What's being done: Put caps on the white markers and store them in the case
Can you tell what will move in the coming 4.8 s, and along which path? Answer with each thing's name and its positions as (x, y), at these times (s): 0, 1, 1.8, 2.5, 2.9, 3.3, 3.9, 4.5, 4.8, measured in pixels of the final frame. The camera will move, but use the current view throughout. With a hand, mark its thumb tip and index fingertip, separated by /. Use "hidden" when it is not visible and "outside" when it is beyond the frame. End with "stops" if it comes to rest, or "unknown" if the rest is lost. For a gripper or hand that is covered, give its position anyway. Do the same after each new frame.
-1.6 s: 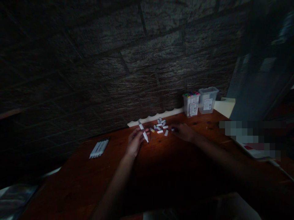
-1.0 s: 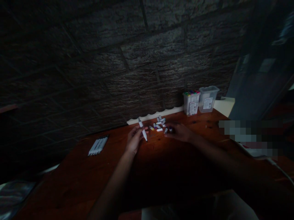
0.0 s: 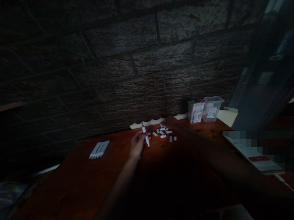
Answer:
white dual-tip marker: (146, 134) (140, 135) (150, 136) (151, 137) (151, 137) (147, 134) (149, 137) stops
left hand: (148, 133)/(146, 131) (143, 132)/(140, 131) (152, 135)/(152, 133) (154, 136)/(151, 134) (155, 137)/(152, 134) (149, 133)/(148, 132) (152, 136)/(149, 135) (149, 134)/(148, 132) (148, 134)/(146, 134)
right hand: (162, 123)/(166, 124) (177, 125)/(177, 124) (175, 133)/(172, 130) (176, 135)/(173, 133) (173, 150)/(172, 149) (171, 151)/(171, 152) stops

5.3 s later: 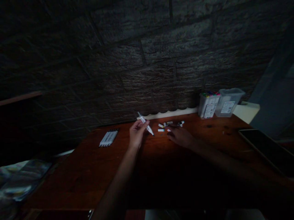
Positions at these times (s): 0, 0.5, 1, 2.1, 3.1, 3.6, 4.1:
white dual-tip marker: (146, 124) (153, 128) (163, 131) (149, 127) (155, 125) (154, 124) (157, 127)
white marker cap with teal end: hidden (178, 126) (178, 128) (142, 119) (145, 123) (144, 123) (146, 127)
white marker cap: hidden hidden hidden hidden (177, 126) (171, 126) (170, 128)
left hand: (149, 123)/(147, 122) (157, 130)/(158, 126) (163, 134)/(166, 129) (147, 120)/(150, 120) (156, 124)/(156, 124) (155, 124)/(154, 122) (160, 129)/(155, 125)
right hand: (168, 135)/(164, 128) (171, 127)/(167, 125) (173, 129)/(168, 126) (180, 123)/(176, 123) (176, 128)/(174, 126) (173, 129)/(170, 126) (173, 128)/(170, 130)

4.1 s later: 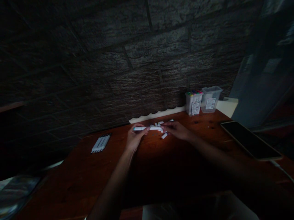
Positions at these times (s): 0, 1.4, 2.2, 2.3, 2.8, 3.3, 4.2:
white dual-tip marker: (147, 128) (153, 134) (156, 131) (156, 131) (157, 130) (153, 131) (153, 133)
white marker cap: (159, 128) (164, 135) (167, 131) (167, 132) (168, 129) (166, 124) hidden
left hand: (149, 129)/(145, 127) (147, 128)/(149, 128) (149, 128)/(151, 135) (150, 128)/(151, 137) unknown
right hand: (162, 127)/(159, 130) (157, 138)/(157, 137) (161, 132)/(160, 131) (160, 134)/(159, 133) (162, 134)/(161, 131) (164, 124)/(165, 130) (161, 125)/(161, 132)

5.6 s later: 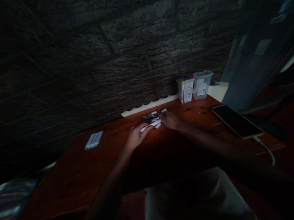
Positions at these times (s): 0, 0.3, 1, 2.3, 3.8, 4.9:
white marker cap with teal end: hidden hidden (159, 113) (159, 117) (159, 125) hidden
left hand: (152, 128)/(152, 128) (151, 128)/(151, 127) (147, 124)/(149, 128) (148, 125)/(149, 125) (142, 123)/(138, 117) (145, 124)/(147, 121)
right hand: (158, 113)/(159, 121) (156, 114)/(158, 123) (156, 117)/(154, 117) (153, 120)/(154, 122) (154, 126)/(153, 125) (152, 128)/(151, 125)

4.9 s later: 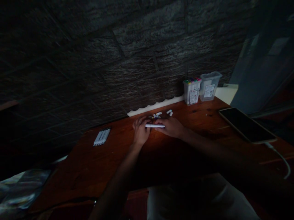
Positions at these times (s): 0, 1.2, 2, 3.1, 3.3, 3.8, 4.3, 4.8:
white dual-tip marker: (155, 126) (157, 122) (158, 124) (158, 124) (159, 121) (158, 123) (171, 96) (191, 69)
left hand: (149, 124)/(151, 121) (151, 123)/(152, 122) (152, 124)/(154, 123) (152, 124)/(152, 122) (152, 123)/(152, 121) (150, 121)/(152, 121) (145, 119)/(147, 118) (146, 120)/(148, 118)
right hand: (156, 128)/(155, 126) (156, 126)/(156, 123) (156, 127)/(156, 126) (157, 126)/(157, 125) (159, 124)/(159, 122) (160, 126)/(157, 123) (170, 100)/(170, 99) (191, 67)/(192, 69)

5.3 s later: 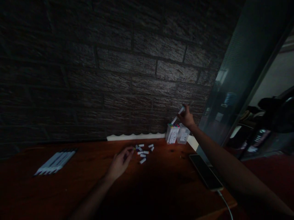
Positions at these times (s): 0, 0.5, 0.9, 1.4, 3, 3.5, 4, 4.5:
white dual-tip marker: (178, 116) (178, 117) (181, 113) (175, 124) hidden hidden hidden hidden
bunch of uncapped white markers: (56, 162) (56, 162) (56, 162) (56, 162) (57, 162) (122, 151) (121, 150) (121, 154)
left hand: (134, 153)/(134, 149) (133, 153)/(134, 149) (133, 154)/(133, 150) (133, 153)/(133, 150) (76, 157)/(70, 153) (129, 152)/(124, 145) (126, 155)/(128, 152) (120, 140)/(121, 136)
right hand: (178, 114)/(183, 106) (178, 115)/(181, 106) (181, 113)/(185, 103) (176, 122)/(175, 122) (154, 149)/(152, 153) (155, 148)/(153, 153) (153, 150)/(150, 153) (151, 154)/(148, 149)

